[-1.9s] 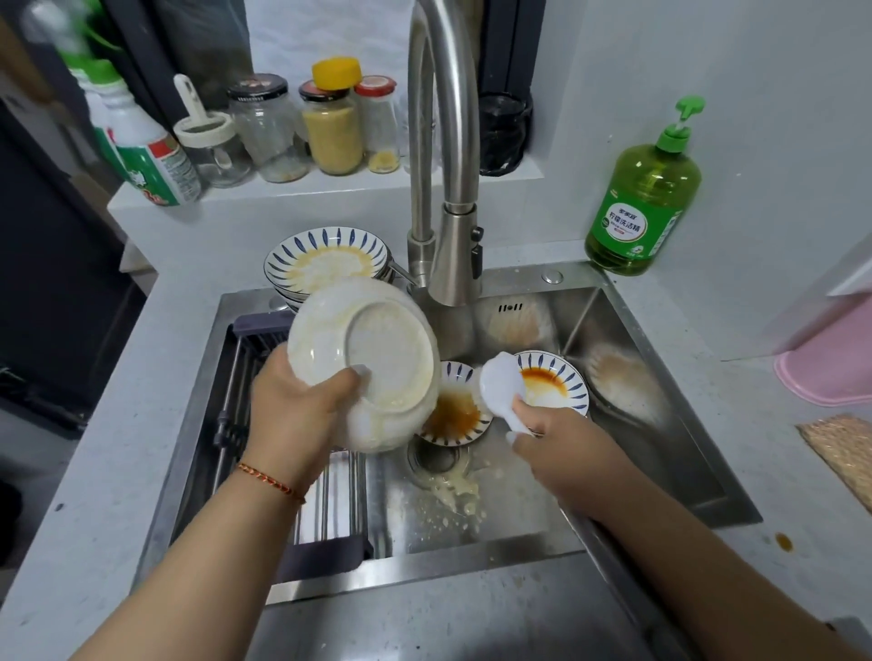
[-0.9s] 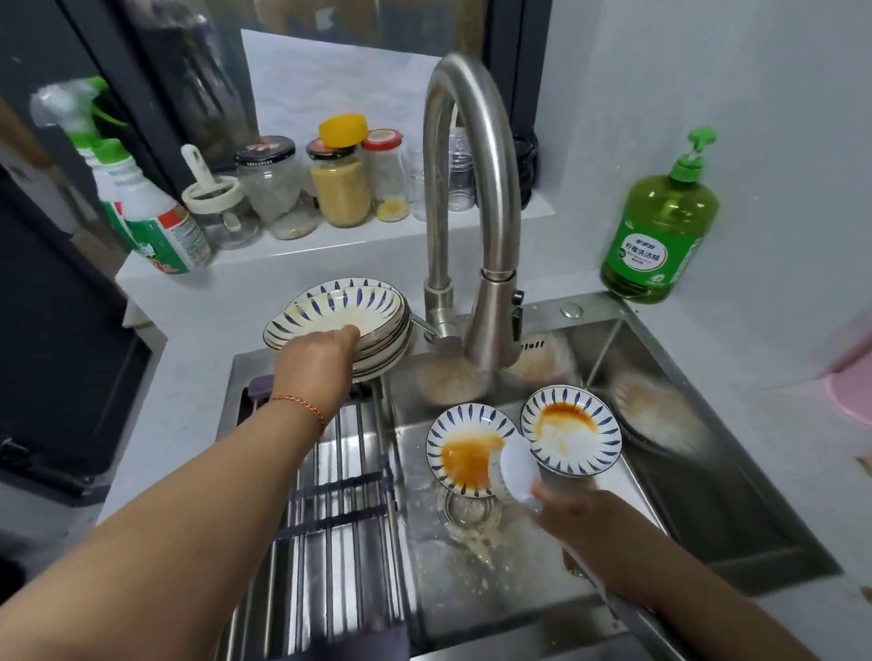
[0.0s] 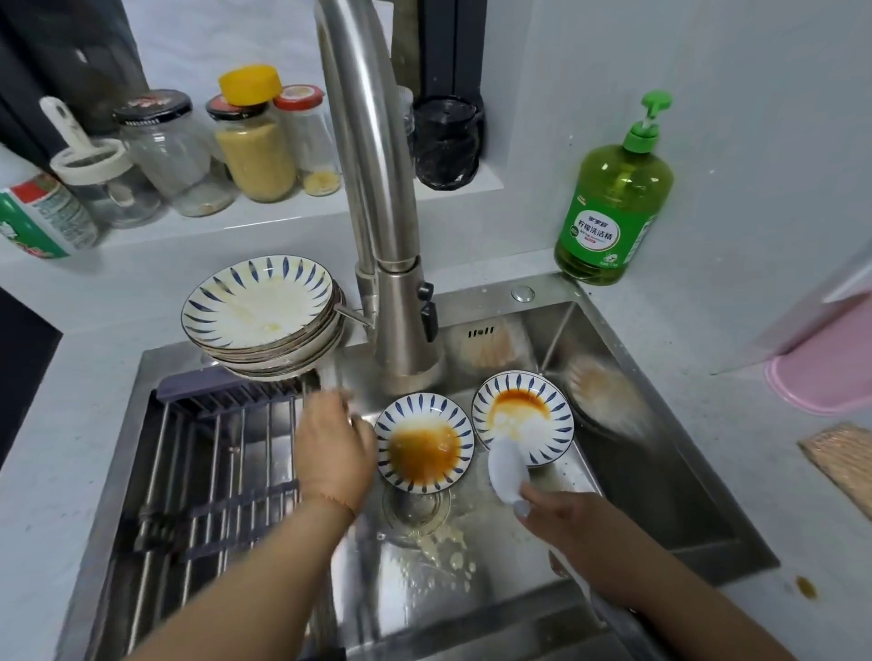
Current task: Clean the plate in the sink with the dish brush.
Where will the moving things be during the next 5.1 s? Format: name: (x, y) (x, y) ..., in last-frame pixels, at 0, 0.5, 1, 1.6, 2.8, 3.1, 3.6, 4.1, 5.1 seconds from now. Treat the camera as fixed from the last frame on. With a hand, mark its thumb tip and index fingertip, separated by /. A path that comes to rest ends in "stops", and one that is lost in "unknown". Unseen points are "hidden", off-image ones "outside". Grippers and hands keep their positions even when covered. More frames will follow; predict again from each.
white dish brush with long gray handle: (579, 583) (603, 546) (605, 545) (570, 594) (484, 557) (539, 626) (524, 564) (564, 542) (601, 620)
white plate with blue-striped rim: (424, 442) (423, 442) (418, 443) (434, 501) (418, 513) (421, 493) (437, 511) (444, 504) (434, 481)
left hand: (350, 417)/(346, 403) (418, 496)/(422, 487) (418, 480)/(428, 469) (387, 506)/(409, 505) (357, 479)/(384, 460) (335, 475)/(373, 476) (368, 469)/(405, 463) (365, 466)/(401, 462) (351, 461)/(388, 461)
right hand: (513, 496)/(507, 474) (551, 481)/(545, 458) (554, 488)/(549, 462) (513, 514)/(495, 487) (425, 482)/(419, 469) (441, 563)/(430, 559) (441, 512)/(441, 515) (486, 495)/(480, 494) (498, 581)/(486, 573)

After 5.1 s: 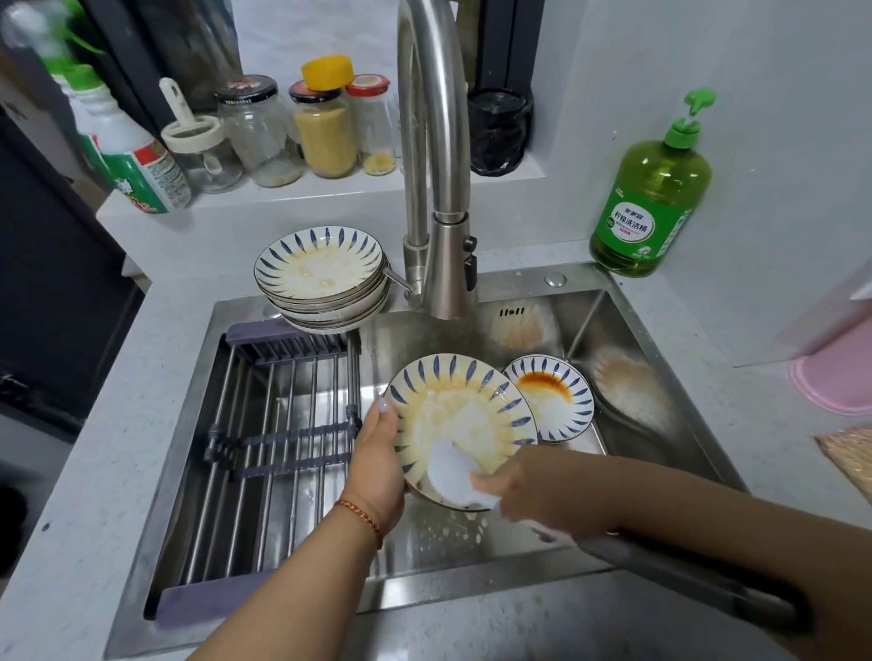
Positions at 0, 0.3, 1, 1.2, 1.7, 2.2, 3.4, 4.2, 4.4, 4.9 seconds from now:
white dish brush with long gray handle: (597, 544) (603, 541) (582, 493) (570, 524) (559, 468) (542, 470) (587, 517) (550, 513) (542, 505) (578, 476)
white plate with blue-striped rim: (459, 428) (457, 426) (439, 426) (437, 417) (462, 429) (472, 435) (441, 434) (427, 409) (444, 419) (449, 447)
left hand: (390, 399)/(421, 403) (394, 392)/(423, 394) (390, 409)/(401, 386) (383, 409)/(396, 387) (412, 429)/(435, 420) (460, 541)/(478, 477) (444, 456)/(431, 432) (415, 416)/(392, 389) (433, 432)/(406, 396) (445, 450)/(433, 411)
right hand: (509, 503)/(499, 501) (513, 487)/(496, 488) (506, 457)/(507, 461) (470, 477)/(455, 466) (518, 433)/(527, 433) (525, 448)/(526, 435) (492, 424)/(481, 390) (497, 427)/(503, 449) (491, 434)/(498, 437) (502, 429)/(503, 395)

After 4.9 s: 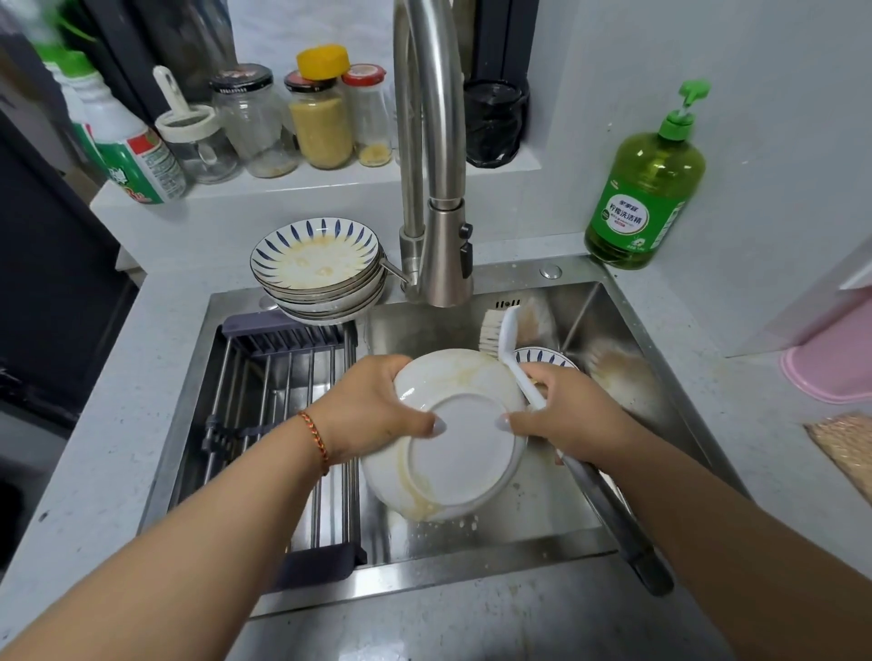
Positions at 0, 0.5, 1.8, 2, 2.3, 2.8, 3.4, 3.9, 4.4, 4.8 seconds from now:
white dish brush with long gray handle: (572, 461) (564, 511) (536, 527) (548, 512) (586, 472) (576, 522) (567, 515) (569, 505) (559, 581) (556, 575)
white plate with blue-striped rim: (446, 433) (435, 427) (431, 409) (439, 428) (450, 446) (427, 424) (413, 423) (418, 433) (421, 429) (424, 422)
left hand: (441, 436)/(429, 398) (438, 430)/(427, 405) (419, 413)/(395, 386) (426, 440)/(408, 397) (429, 451)/(427, 404) (421, 440)/(410, 411) (408, 439)/(390, 406) (420, 449)/(401, 409) (418, 417)/(408, 391) (418, 416)/(403, 381)
right hand: (498, 416)/(498, 383) (486, 426)/(468, 370) (478, 435)/(492, 460) (486, 435)/(501, 438) (494, 430)/(503, 388) (516, 430)/(503, 408) (496, 426)/(486, 417) (490, 419)/(482, 397) (476, 445)/(470, 400) (469, 443)/(464, 378)

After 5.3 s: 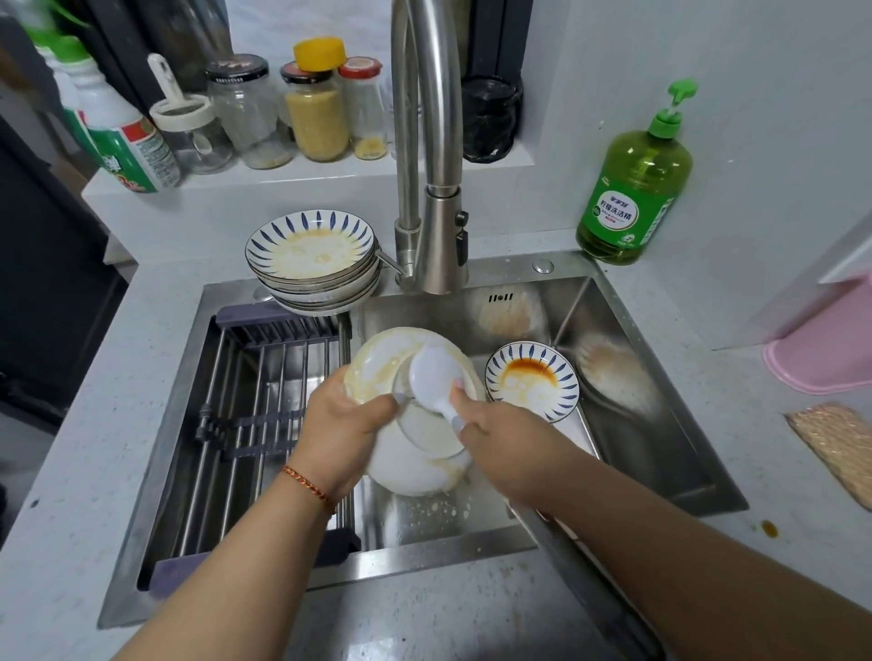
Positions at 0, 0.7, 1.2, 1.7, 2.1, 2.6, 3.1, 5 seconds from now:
white dish brush with long gray handle: (529, 517) (564, 509) (551, 578) (540, 539) (510, 501) (496, 481) (526, 479) (664, 473)
white plate with blue-striped rim: (413, 410) (406, 417) (389, 395) (364, 371) (298, 240) (305, 238) stops
blue-striped plate with red sauce stain: (533, 382) (533, 382) (533, 382) (533, 382) (533, 382) (533, 382) (533, 382) (553, 353)
left hand: (404, 404)/(395, 371) (390, 409)/(383, 374) (367, 387)/(356, 366) (354, 362)/(334, 333) (301, 275)/(265, 276) (309, 270)/(315, 263) (312, 293)/(332, 266) (537, 386)/(536, 382)
right hand: (459, 415)/(443, 376) (492, 422)/(468, 386) (474, 457)/(449, 411) (473, 444)/(448, 410) (456, 425)/(439, 386) (452, 418)/(446, 379) (484, 416)/(480, 381) (638, 427)/(631, 393)

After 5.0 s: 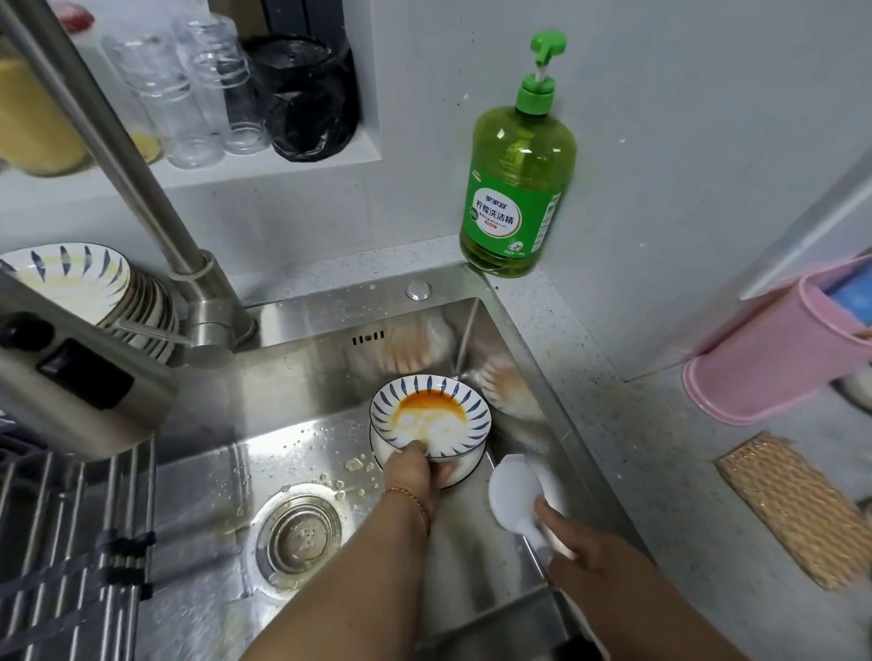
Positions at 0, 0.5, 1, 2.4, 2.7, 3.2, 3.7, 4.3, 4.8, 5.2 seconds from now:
white dish brush with long gray handle: (575, 606) (558, 617) outside outside outside outside (422, 633) outside outside outside
blue-striped plate with red sauce stain: (431, 417) (388, 474) (313, 598) (205, 623) outside (224, 641) (240, 660) (227, 650) (242, 638) (250, 599)
left hand: (429, 446)/(429, 439) (358, 509)/(371, 483) (246, 555)/(291, 541) (92, 584)/(165, 556) (143, 594)/(208, 587) (116, 580)/(193, 571) (134, 578)/(205, 568) (117, 568)/(187, 559) (134, 567)/(209, 555) (118, 555)/(192, 541)
right hand: (537, 532)/(528, 473) (502, 523)/(487, 480) (350, 572)/(347, 548) outside/(379, 648) (261, 578)/(264, 553) (216, 635)/(222, 584) (327, 538)/(332, 516) (398, 594)/(393, 522) (300, 531)/(300, 480) unknown

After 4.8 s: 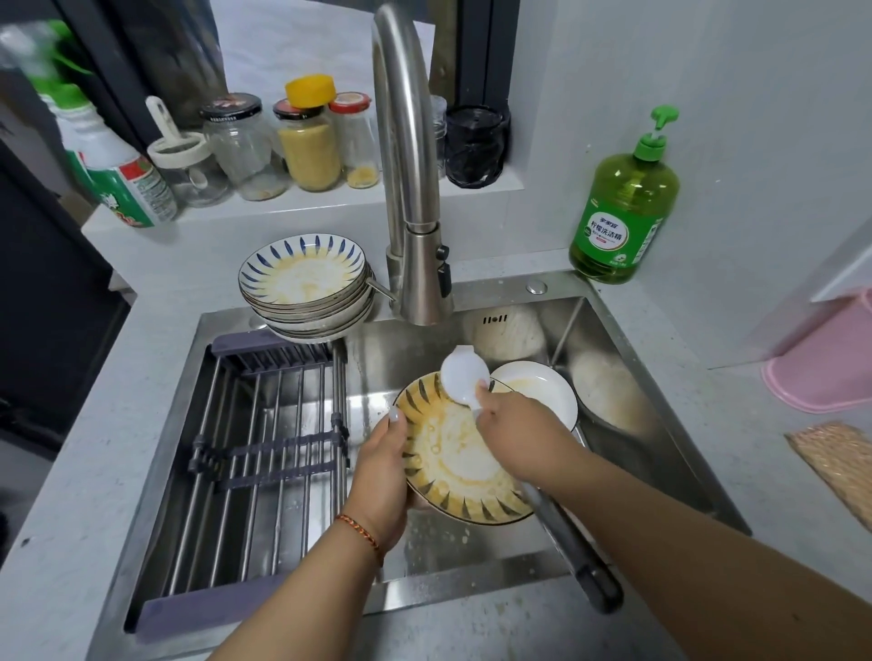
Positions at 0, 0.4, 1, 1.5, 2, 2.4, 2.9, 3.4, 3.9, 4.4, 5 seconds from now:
white dish brush with long gray handle: (531, 493) (544, 491) (564, 488) (537, 485) (553, 506) (537, 574) (565, 547) (568, 549) (545, 515) (567, 495) (529, 554)
blue-striped plate with red sauce stain: (463, 448) (462, 434) (449, 436) (470, 429) (441, 428) (434, 466) (434, 464) (434, 480) (426, 434) (438, 479) (434, 475)
left hand: (401, 406)/(433, 411) (389, 400)/(420, 405) (372, 423)/(416, 424) (481, 516)/(463, 451) (442, 454)/(424, 444) (444, 454)/(430, 424) (434, 459)/(413, 438) (440, 470)/(423, 441) (417, 436)/(386, 408) (438, 481)/(421, 440) (445, 461)/(433, 444)

